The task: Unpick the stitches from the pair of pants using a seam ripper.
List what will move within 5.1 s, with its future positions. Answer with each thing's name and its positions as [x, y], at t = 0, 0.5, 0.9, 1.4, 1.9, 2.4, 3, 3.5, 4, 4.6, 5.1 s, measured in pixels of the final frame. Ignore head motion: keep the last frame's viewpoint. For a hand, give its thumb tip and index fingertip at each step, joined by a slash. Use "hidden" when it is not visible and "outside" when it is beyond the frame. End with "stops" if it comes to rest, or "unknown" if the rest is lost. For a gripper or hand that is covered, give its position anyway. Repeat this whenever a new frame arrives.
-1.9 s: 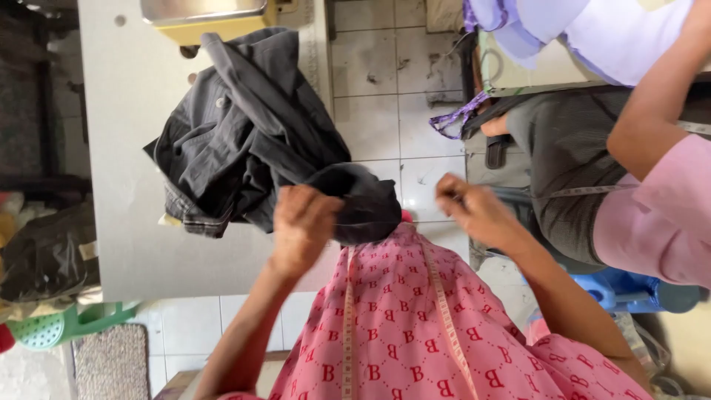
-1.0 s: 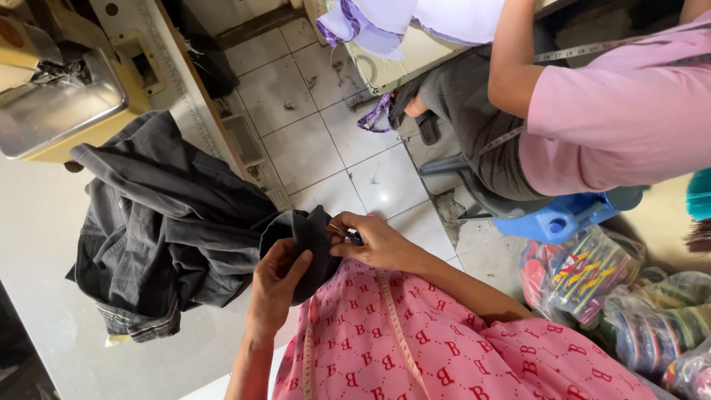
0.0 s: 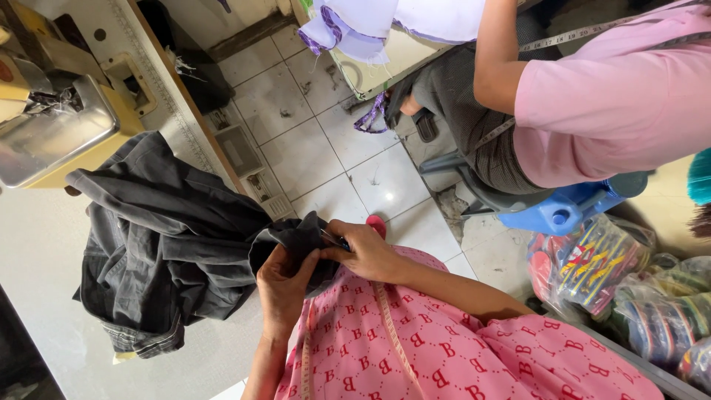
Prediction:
dark gray pants: [183, 238] [180, 237] [173, 244] [169, 243] [177, 241] [178, 238] [168, 237] [169, 236] [161, 255] [145, 280] [143, 290]
small dark seam ripper: [337, 241] [333, 246] [343, 244] [343, 248] [340, 248] [341, 242] [347, 236] [329, 243] [346, 229] [312, 248] [305, 252]
left hand: [317, 253]/[311, 243] [315, 261]/[310, 240] [310, 272]/[311, 258] [322, 271]/[315, 265] [316, 272]/[321, 262] [316, 266]/[324, 259] [318, 259]/[325, 256] [313, 258]/[314, 242] [293, 254]/[301, 240] [271, 254]/[261, 240] [269, 265]/[265, 240]
right hand: [318, 253]/[332, 247] [321, 260]/[327, 252] [325, 259]/[334, 253] [320, 266]/[330, 261] [322, 264]/[338, 260] [324, 256]/[332, 253] [323, 249]/[335, 248] [327, 249]/[329, 244] [322, 241]/[335, 241] [296, 261]/[288, 241] [289, 263]/[291, 252]

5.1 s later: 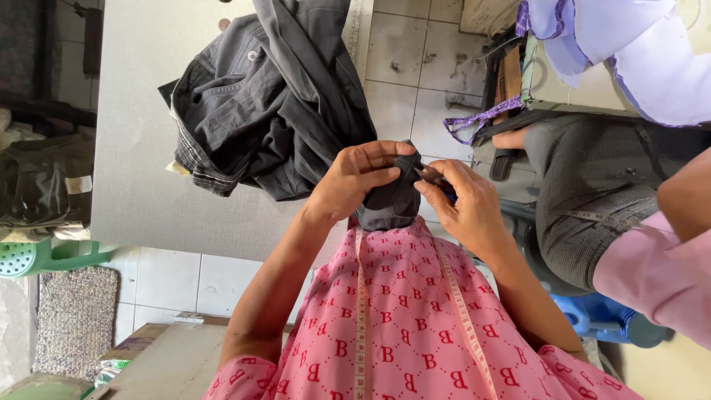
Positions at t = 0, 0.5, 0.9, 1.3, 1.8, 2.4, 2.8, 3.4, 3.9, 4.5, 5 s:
dark gray pants: [283, 111] [279, 103] [281, 99] [285, 96] [286, 95] [295, 93] stops
small dark seam ripper: [438, 182] [435, 184] [436, 183] [457, 191] [504, 187] [465, 197] [499, 186] [449, 197] [485, 184] [448, 200] [423, 211]
left hand: [401, 170]/[411, 146] [406, 170]/[417, 148] [415, 170]/[425, 148] [428, 174]/[438, 153] [423, 171]/[431, 148] [433, 184]/[440, 153] [418, 173]/[423, 144] [425, 167]/[425, 141] [421, 166]/[424, 142] [419, 187]/[437, 162] [413, 205]/[421, 191]
right hand: [416, 181]/[424, 173] [428, 185]/[432, 181] [433, 186]/[435, 179] [436, 183]/[438, 185] [464, 177]/[484, 164] [444, 185]/[449, 173] [474, 165]/[482, 171] [422, 194]/[443, 180] [456, 173]/[460, 170] [427, 202]/[427, 197] [440, 208]/[424, 192]

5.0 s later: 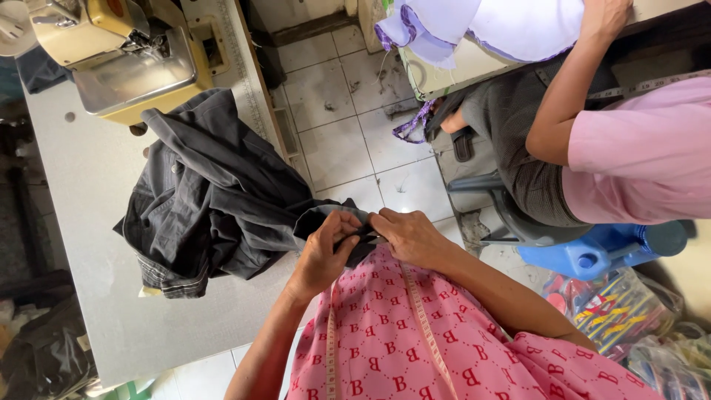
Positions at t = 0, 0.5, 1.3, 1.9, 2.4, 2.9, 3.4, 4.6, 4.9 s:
dark gray pants: [217, 198] [221, 198] [218, 194] [215, 191] [205, 198] [197, 195] [204, 184] [224, 183] [225, 184]
small dark seam ripper: [375, 237] [389, 216] [358, 223] [374, 202] [370, 200] [365, 208] [369, 207] [403, 189] [401, 192]
left hand: [358, 238]/[359, 223] [359, 258]/[358, 235] [258, 203]/[269, 192] [317, 207]/[319, 199] [331, 201]/[333, 190] [336, 215]/[337, 197] [328, 208]/[339, 191] [354, 218]/[367, 212] [349, 215]/[364, 207]
right hand: [389, 227]/[368, 220] [359, 242]/[345, 211] [330, 220]/[327, 211] [354, 200]/[350, 194] [342, 207]/[342, 193] [344, 217]/[344, 206] [345, 212]/[349, 204] [375, 200]/[377, 181] [375, 200]/[375, 190]

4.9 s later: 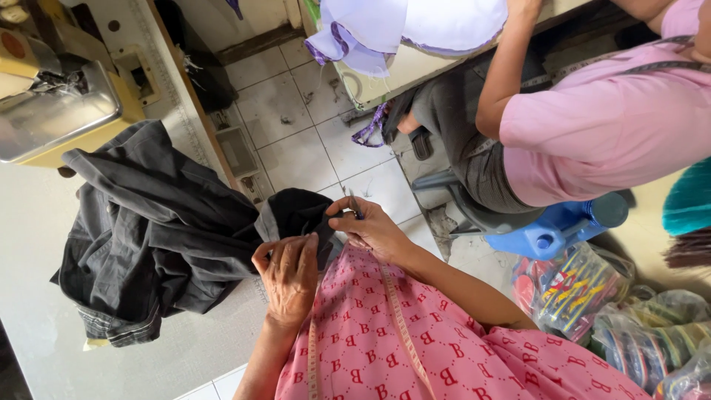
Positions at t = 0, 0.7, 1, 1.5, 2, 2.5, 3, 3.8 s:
dark gray pants: [169, 231] [166, 231] [169, 230] [161, 229] [158, 231] [118, 256] [115, 255] [132, 243]
small dark seam ripper: [355, 211] [348, 213] [342, 227] [337, 224] [331, 247] [291, 248] [237, 218] [226, 198]
left hand: [303, 244]/[317, 234] [302, 256]/[314, 240] [251, 249]/[260, 241] [250, 251]/[259, 240] [236, 256]/[246, 243] [173, 273]/[166, 271] [146, 254]/[148, 245] [180, 236]/[179, 224]
right hand: [331, 223]/[331, 212] [327, 219]/[323, 210] [318, 230]/[320, 226] [322, 223]/[316, 223] [323, 245]/[304, 240] [276, 247]/[269, 245] [215, 226]/[210, 216] [206, 210]/[221, 195]

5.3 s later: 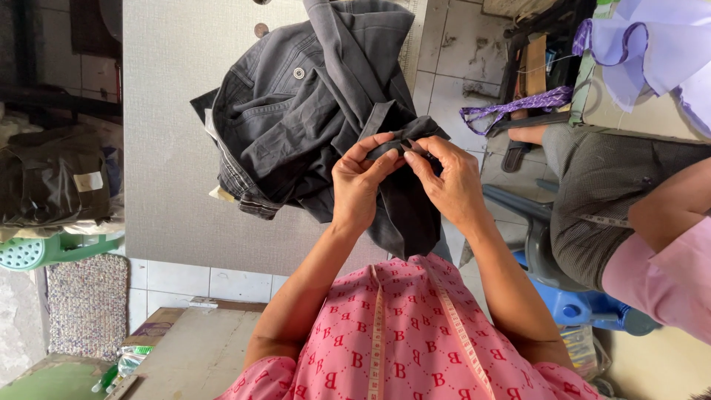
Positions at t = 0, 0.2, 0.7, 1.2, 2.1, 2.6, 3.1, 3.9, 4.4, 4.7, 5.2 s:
dark gray pants: [324, 117] [327, 117] [332, 115] [330, 116] [332, 120] [335, 119] [334, 120] [339, 119] [342, 120] stops
small dark seam ripper: [422, 153] [426, 156] [450, 153] [484, 132] [445, 156] [469, 152] [485, 143] [468, 159] [458, 165] [459, 160] [469, 171]
left hand: [397, 151]/[390, 133] [400, 154]/[392, 135] [400, 155]/[393, 136] [399, 155]/[395, 136] [411, 162]/[405, 142] [404, 158]/[402, 141] [398, 160]/[395, 146] [399, 158]/[395, 150] [400, 159]/[393, 151] [408, 162]/[403, 152] [421, 165]/[416, 155]
right hand: [405, 151]/[411, 151] [407, 151]/[414, 151] [411, 145]/[425, 127] [458, 120]/[452, 134] [417, 142]/[426, 144] [427, 142]/[440, 134] [463, 123]/[464, 129] [439, 147]/[441, 151] [429, 150]/[432, 144] [427, 152]/[436, 155] [432, 156]/[438, 165]

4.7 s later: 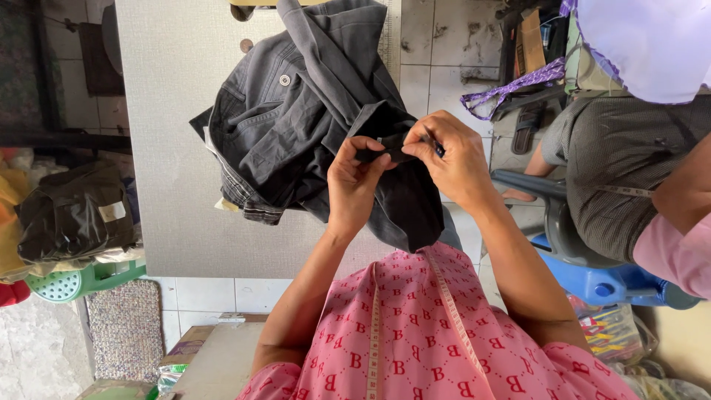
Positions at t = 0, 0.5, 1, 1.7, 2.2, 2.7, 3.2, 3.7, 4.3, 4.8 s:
dark gray pants: [317, 122] [320, 123] [315, 119] [308, 123] [305, 120] [297, 122] [296, 124] [292, 124] stops
small dark seam ripper: [435, 146] [444, 155] [446, 152] [440, 127] [446, 146] [406, 167] [400, 169] [391, 170] [386, 167] [395, 164]
left hand: [387, 154]/[381, 144] [399, 155]/[394, 146] [344, 141]/[341, 135] [367, 151]/[366, 143] [381, 158]/[377, 139] [378, 161]/[377, 138] [371, 161]/[369, 141] [365, 162]/[361, 140] [365, 162]/[364, 140] [371, 159]/[370, 135]
right hand: [404, 142]/[412, 144] [406, 144]/[414, 153] [418, 152]/[435, 144] [408, 124]/[407, 119] [411, 145]/[423, 128] [400, 171]/[405, 164] [393, 173]/[396, 166] [385, 174]/[388, 167] [393, 173]/[390, 169] [392, 168]/[397, 165]

